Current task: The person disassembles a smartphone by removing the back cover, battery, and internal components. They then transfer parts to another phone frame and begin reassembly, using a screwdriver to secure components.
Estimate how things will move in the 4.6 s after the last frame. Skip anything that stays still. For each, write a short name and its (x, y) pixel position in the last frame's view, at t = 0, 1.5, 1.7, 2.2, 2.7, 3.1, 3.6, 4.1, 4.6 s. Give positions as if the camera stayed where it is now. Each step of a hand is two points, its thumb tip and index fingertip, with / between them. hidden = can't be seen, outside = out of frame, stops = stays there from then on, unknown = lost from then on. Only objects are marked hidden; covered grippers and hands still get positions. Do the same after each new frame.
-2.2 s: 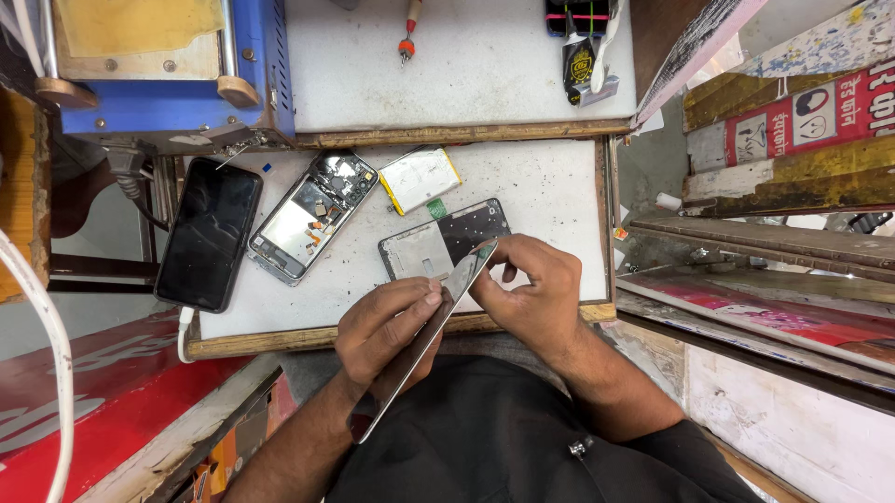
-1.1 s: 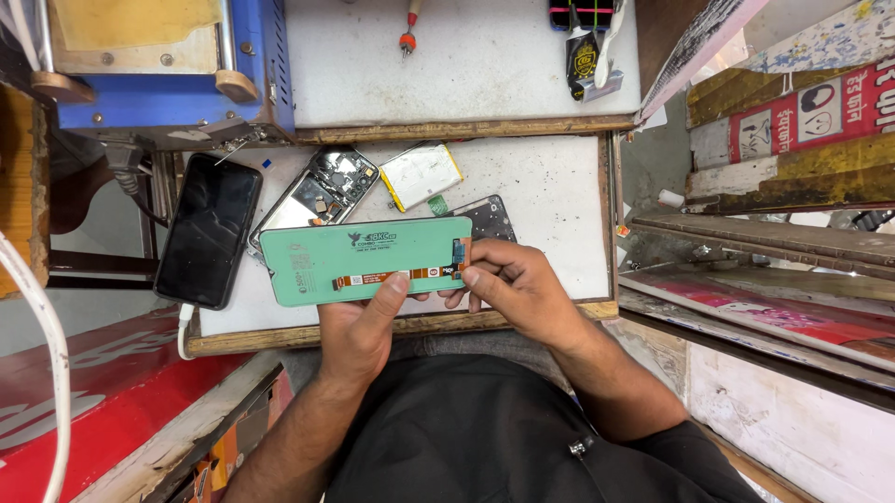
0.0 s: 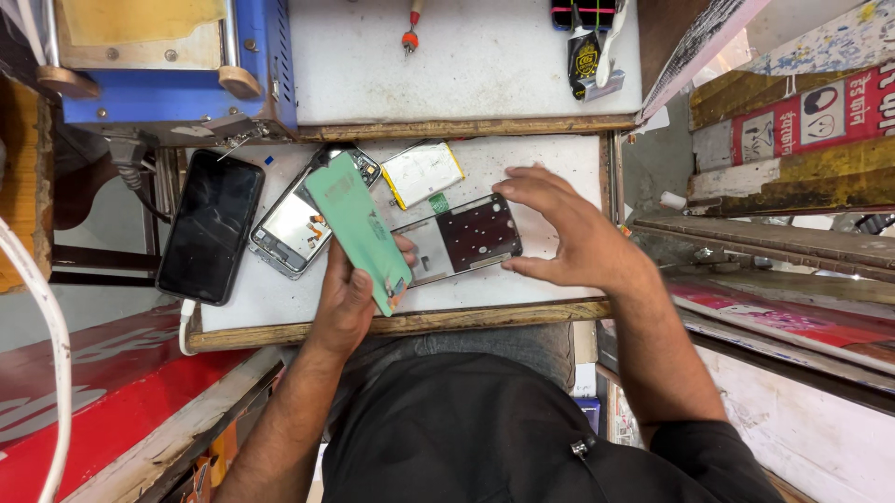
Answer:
phone screen with green backing: (358, 231) (466, 236) (467, 237) (454, 223) (452, 209) (457, 209) hidden hidden hidden
phone chassis with metal inner plate: (456, 239) hidden hidden hidden hidden hidden (488, 209) (515, 213) (478, 223)
left hand: (359, 273)/(372, 217) (462, 297)/(448, 228) (462, 300)/(448, 230) (445, 268)/(445, 217) (390, 241)/(386, 224) (398, 243)/(390, 228) (452, 257)/(448, 241) (478, 280)/(488, 271) (452, 263)/(451, 250)
right hand: (504, 270)/(500, 190) (509, 274)/(493, 174) (513, 275)/(495, 173) (493, 232)/(480, 160) (510, 194)/(503, 154) (511, 194)/(507, 154) (529, 182)/(494, 133) (555, 164)/(529, 116) (502, 190)/(474, 152)

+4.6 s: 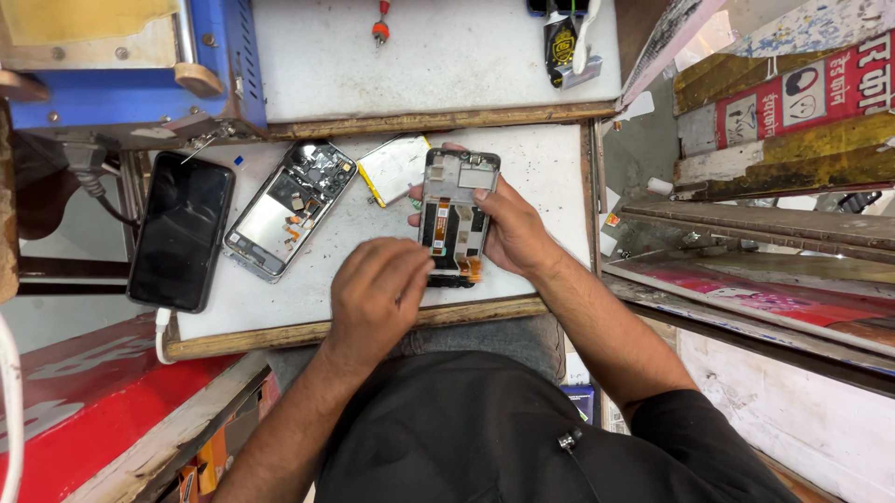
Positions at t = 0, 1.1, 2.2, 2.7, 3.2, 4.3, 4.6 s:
phone chassis with metal inner plate: (456, 218) (424, 241) stops
small camera module: (296, 203) (296, 203) (296, 203) (296, 203) (297, 205) (428, 212) (431, 202)
left hand: (429, 261)/(427, 248) (382, 238)/(376, 226) (270, 207)/(265, 197) (276, 226)/(258, 207) (305, 215)/(288, 197) (421, 213)/(423, 193) (429, 207)/(429, 187)
right hand: (478, 184)/(449, 146) (482, 179)/(476, 145) (496, 170)/(491, 141) (500, 169)/(491, 151) (495, 169)/(485, 156) (438, 226)/(440, 203) (450, 206)/(451, 198)

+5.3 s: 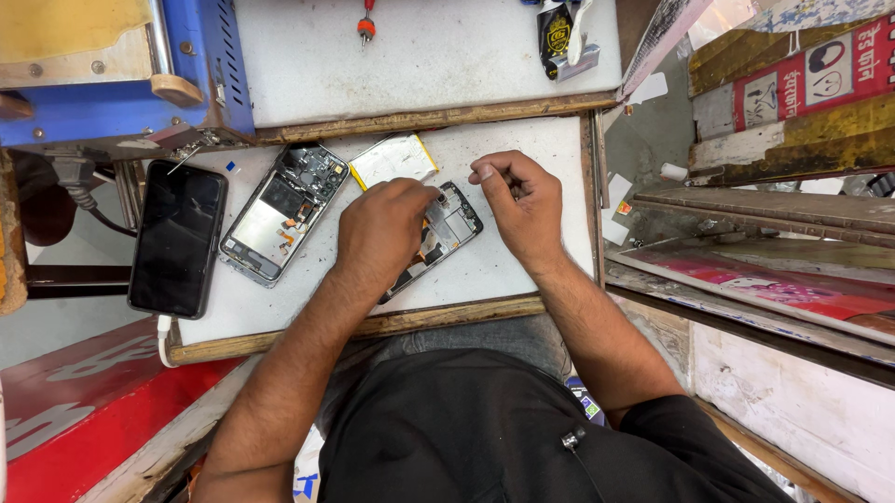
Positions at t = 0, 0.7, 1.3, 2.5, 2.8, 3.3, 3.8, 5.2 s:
left hand: (421, 203)/(434, 191) (262, 220)/(254, 202) (269, 227)/(262, 218) (432, 208)/(436, 202) (439, 206)/(439, 196) (467, 208)/(465, 203) (468, 203)/(457, 197) (264, 233)/(259, 228)
right hand: (483, 171)/(477, 167) (475, 174)/(470, 172) (471, 177)/(466, 174) (448, 212)/(445, 197) (450, 210)/(446, 203) (497, 160)/(489, 149) (496, 160)/(488, 149) (473, 176)/(464, 165)

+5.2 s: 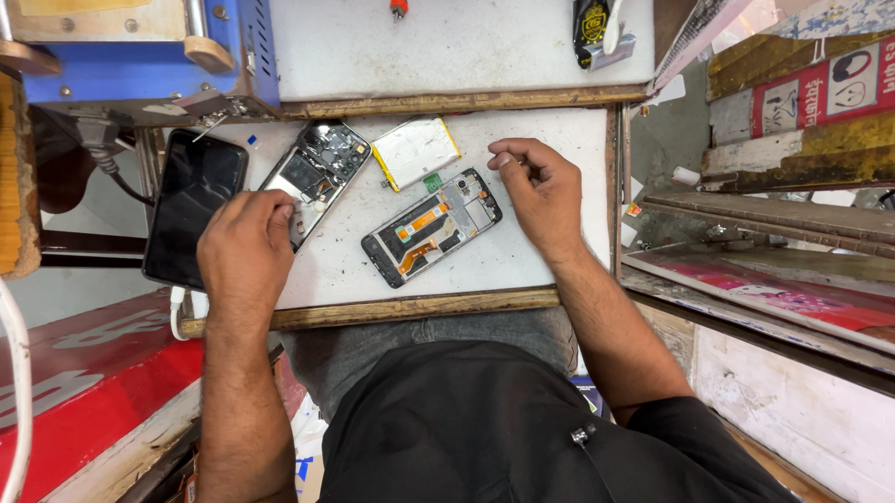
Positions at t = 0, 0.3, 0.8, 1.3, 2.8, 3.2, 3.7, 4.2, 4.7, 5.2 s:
small orange flex cable: hidden hidden hidden hidden hidden (398, 187) (359, 183) (297, 195) (292, 197) (383, 208)
left hand: (288, 206)/(283, 201) (278, 207)/(274, 197) (282, 221)/(286, 212) (299, 233)/(287, 218) (398, 207)/(394, 197) (394, 196)/(395, 181) (358, 194)/(357, 177) (291, 201)/(285, 185) (286, 197)/(285, 188) (376, 215)/(377, 202)

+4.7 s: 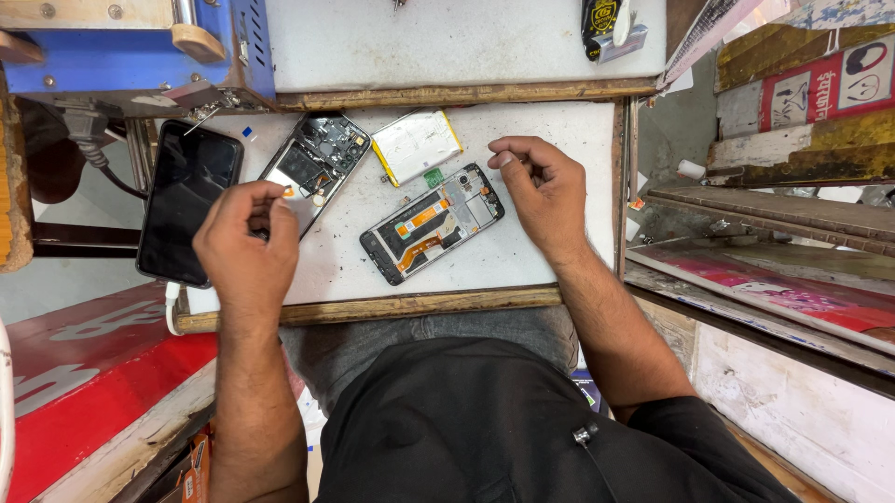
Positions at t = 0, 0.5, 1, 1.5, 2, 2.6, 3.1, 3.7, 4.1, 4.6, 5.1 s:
hollow phone housing frame: (310, 177) (310, 177) (308, 179) (309, 180) (318, 166) (288, 145) (304, 165) (304, 150) outside (325, 20) (325, 20)
silver metal shield with black patch: (296, 177) (296, 177) (296, 177) (296, 177) (296, 177) (296, 177) (327, 187) (462, 29) (466, 11) stops
small orange flex cable: (288, 193) (382, 204) stops
left hand: (281, 195)/(280, 185) (374, 214)/(375, 200) (322, 233)/(310, 225) (318, 237)/(304, 226) (296, 213)/(285, 214) (236, 183)/(235, 181) (235, 235)/(232, 223) (253, 230)/(247, 219) (357, 47)/(350, 21) (307, 182)/(303, 168) (355, 230)/(347, 203)
right hand: (504, 159)/(495, 147) (504, 159)/(495, 146) (507, 157)/(498, 146) (507, 160)/(498, 147) (500, 168)/(489, 156) (482, 179)/(474, 164) (374, 193)/(375, 155) (497, 34)/outside (527, 106)/(512, 56) (517, 134)/(497, 115) (510, 135)/(489, 122)

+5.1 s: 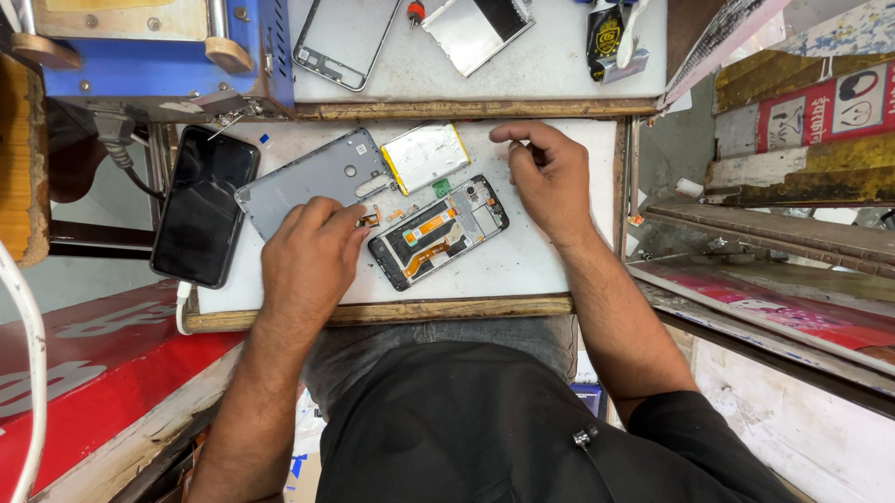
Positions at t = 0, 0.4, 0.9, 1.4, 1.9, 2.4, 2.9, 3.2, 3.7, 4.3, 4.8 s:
hollow phone housing frame: (345, 34) (345, 34) (345, 34) (345, 34) (345, 34) (345, 34) (345, 34) (345, 34) (364, 42) (446, 165) (467, 141)
small component with thin wire: (368, 219) (368, 219) (368, 219) (368, 219) (368, 219) (369, 222) (348, 227) hidden hidden hidden (354, 231)
left hand: (368, 234)/(361, 208) (400, 215)/(417, 205) (361, 186)/(362, 177) (389, 212)/(387, 209) (331, 219)/(324, 208) (368, 239)/(357, 218) (347, 239)/(335, 241) (370, 158)/(353, 126) (372, 113)/(362, 117) (416, 242)/(407, 239) (342, 209)/(338, 196)
right hand: (518, 148)/(498, 135) (529, 147)/(508, 131) (528, 149)/(508, 133) (522, 150)/(501, 137) (522, 151)/(500, 136) (524, 150)/(502, 137) (533, 146)/(512, 132) (533, 145)/(513, 132) (531, 148)/(511, 132) (542, 139)/(515, 106) (548, 129)/(540, 95)

